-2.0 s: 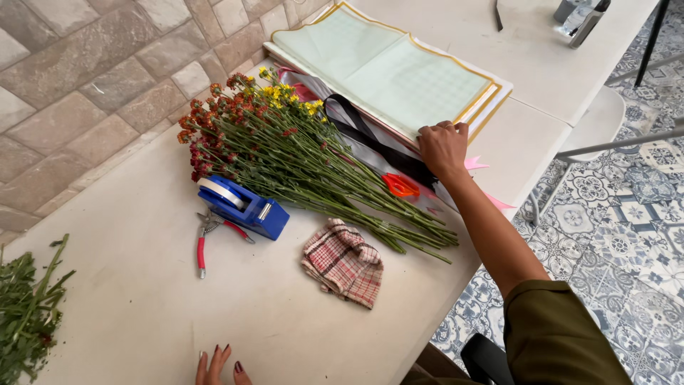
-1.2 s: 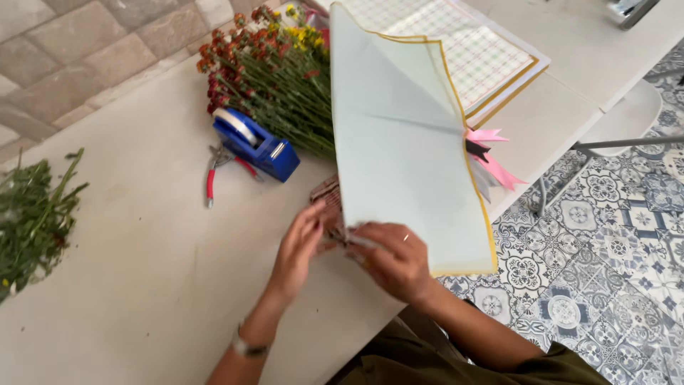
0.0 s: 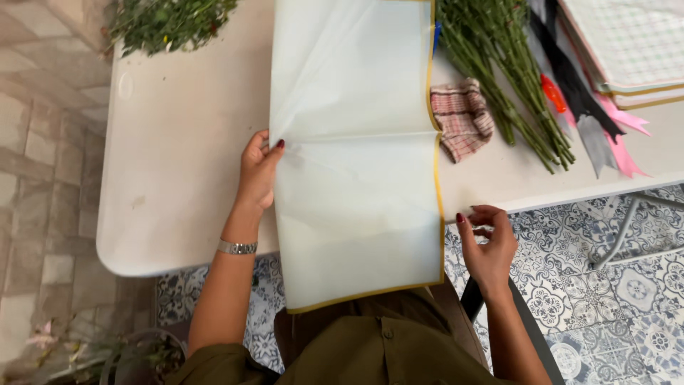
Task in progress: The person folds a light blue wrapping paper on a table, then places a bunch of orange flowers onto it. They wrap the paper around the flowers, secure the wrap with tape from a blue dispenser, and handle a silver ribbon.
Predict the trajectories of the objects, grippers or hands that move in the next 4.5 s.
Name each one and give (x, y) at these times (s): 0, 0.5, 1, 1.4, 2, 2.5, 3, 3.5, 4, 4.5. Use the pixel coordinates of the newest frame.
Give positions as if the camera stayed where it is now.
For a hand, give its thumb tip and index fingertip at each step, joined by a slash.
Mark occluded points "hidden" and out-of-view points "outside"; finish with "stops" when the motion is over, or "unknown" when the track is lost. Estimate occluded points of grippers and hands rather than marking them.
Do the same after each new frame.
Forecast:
light blue wrapping paper with gold border: (358, 144) (334, 166) (340, 154) (343, 149) (238, 150) (263, 163) (258, 168) (255, 167) (255, 161) (256, 158)
left hand: (283, 143)/(280, 132) (269, 155)/(246, 135) (280, 153)/(267, 137) (276, 145)/(281, 143) outside/(83, 150) (114, 217)/(91, 182) (113, 219)/(103, 189) (183, 191)/(171, 163) (172, 192)/(151, 163) (169, 192)/(148, 160)
right hand: (460, 216)/(477, 209) (423, 254)/(438, 235) (435, 206)/(443, 216) (276, 183)/(275, 189) (81, 239)/(82, 247) (193, 221)/(170, 202) (312, 170)/(307, 136) (310, 163)/(304, 130) (340, 153)/(353, 116) (245, 183)/(239, 141)

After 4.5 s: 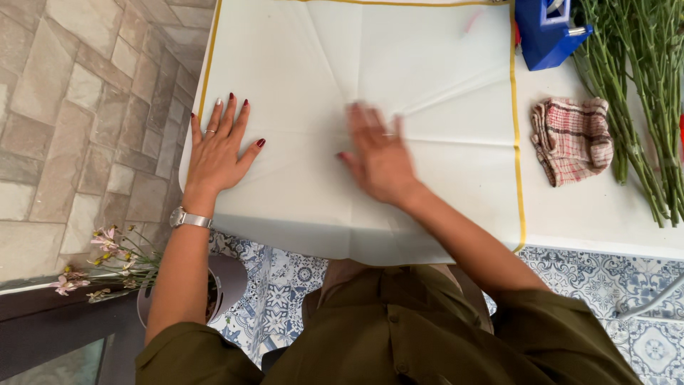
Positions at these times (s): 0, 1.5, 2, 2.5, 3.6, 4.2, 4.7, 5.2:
light blue wrapping paper with gold border: (358, 130) (358, 133) (355, 136) (371, 139) (379, 131) (390, 145) stops
left hand: (263, 143)/(249, 105) (260, 147)/(245, 109) (259, 154)/(243, 116) (292, 163)/(285, 120) (315, 180)/(301, 138) (323, 196)/(305, 155) (322, 182)/(310, 140) (322, 188)/(316, 155)
right hand: (343, 154)/(350, 110) (608, 228)/(606, 223) (492, 257)/(488, 249) (553, 209)/(583, 232) (419, 178)/(424, 131) (435, 198)/(434, 148) (442, 215)/(436, 169) (463, 235)/(430, 243)

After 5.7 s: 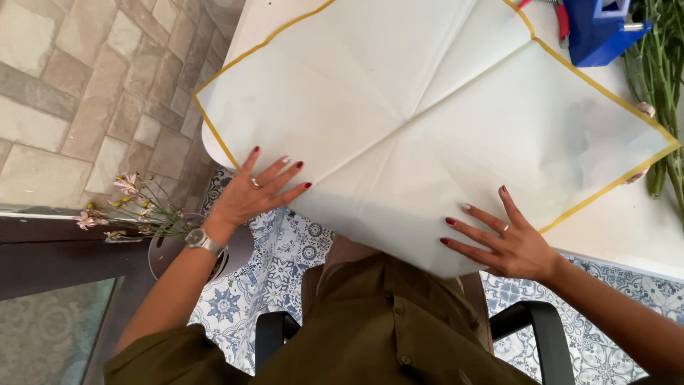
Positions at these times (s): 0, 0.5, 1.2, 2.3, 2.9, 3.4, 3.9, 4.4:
light blue wrapping paper with gold border: (411, 123) (404, 136) (441, 47) (412, 90) (401, 96) (340, 75) (380, 82) (373, 72)
left hand: (281, 184)/(312, 184) (268, 143)/(278, 139) (277, 28)/(258, 15) (218, 87)/(192, 101) (184, 140)/(181, 134) (140, 171)/(131, 178) (148, 105)/(150, 90) (183, 119)/(139, 91)
right hand: (469, 269)/(442, 241) (509, 215)/(497, 202) (541, 75)/(548, 92) (555, 135)/(559, 157) (554, 136)/(564, 141) (521, 28)/(526, 32) (564, 100)/(560, 107) (542, 102)/(547, 118)

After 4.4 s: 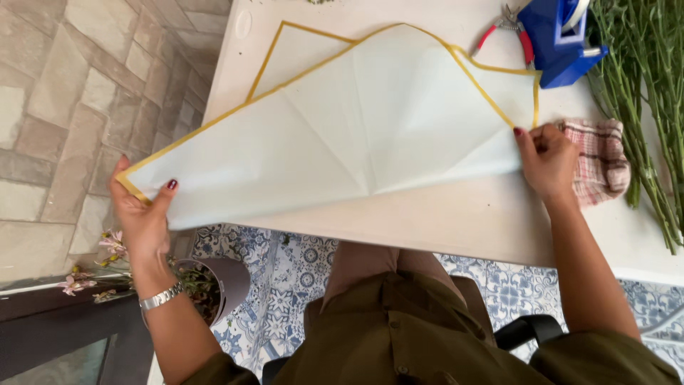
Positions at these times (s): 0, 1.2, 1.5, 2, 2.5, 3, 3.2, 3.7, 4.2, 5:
light blue wrapping paper with gold border: (358, 120) (356, 123) (349, 127) (345, 135) (347, 139) (357, 143) (354, 140) (350, 139) (358, 137) (360, 133)
left hand: (173, 184)/(125, 161) (172, 201)/(155, 174) (183, 181)/(164, 176) (181, 192)/(172, 216) (184, 184)/(170, 190) (366, 178)/(344, 138) (362, 177)/(342, 135) (332, 217)/(336, 177) (304, 203)/(320, 183) (383, 210)/(370, 165)
right hand: (521, 130)/(528, 144) (512, 154)/(527, 161) (522, 163)/(534, 160) (516, 157)/(516, 162) (507, 178)/(495, 170) (514, 181)/(501, 168) (501, 171)/(507, 139) (404, 213)/(395, 182) (419, 209)/(406, 190) (393, 184)/(388, 143)

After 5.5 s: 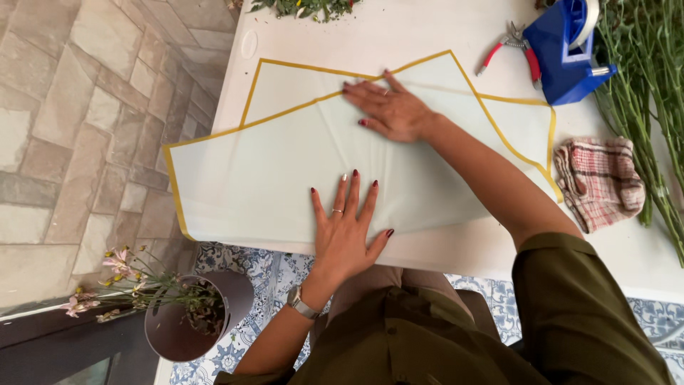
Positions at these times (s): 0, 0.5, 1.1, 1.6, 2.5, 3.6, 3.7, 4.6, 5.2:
light blue wrapping paper with gold border: (358, 150) (358, 150) (358, 152) (361, 155) (373, 156) (376, 164) (376, 163) (372, 161) (378, 174)
left hand: (390, 231)/(377, 184) (389, 229)/(375, 181) (389, 233)/(376, 187) (332, 213)/(310, 175) (276, 214)/(244, 183) (396, 235)/(387, 196) (396, 235)/(386, 196) (397, 234)/(387, 195) (317, 212)/(289, 176)
right hand: (359, 122)/(342, 93) (374, 100)/(393, 64) (383, 202)/(379, 163) (455, 201)/(469, 166) (552, 218)/(575, 190) (428, 215)/(429, 177) (447, 208)/(455, 170) (518, 180)/(542, 159) (553, 189)/(562, 191)

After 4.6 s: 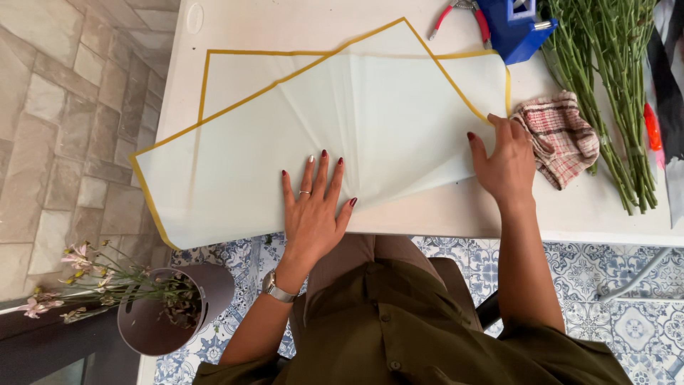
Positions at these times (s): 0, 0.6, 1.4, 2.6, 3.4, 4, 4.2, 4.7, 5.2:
light blue wrapping paper with gold border: (326, 130) (337, 146) (342, 146) (352, 150) (353, 155) (357, 163) (355, 166) (354, 162) (340, 132)
left hand: (354, 200)/(342, 162) (270, 181)/(235, 145) (163, 193)/(160, 200) (188, 164)/(182, 178) (189, 167)/(181, 179) (187, 191)/(177, 188) (313, 219)/(295, 171) (346, 238)/(373, 198) (338, 195)/(354, 167)
right hand: (471, 141)/(491, 117) (503, 145)/(512, 146) (530, 165)/(533, 175) (518, 210)/(526, 198) (519, 225)/(503, 202) (525, 232)/(505, 213) (524, 235)/(505, 212) (443, 245)/(429, 207) (439, 191)/(426, 186)

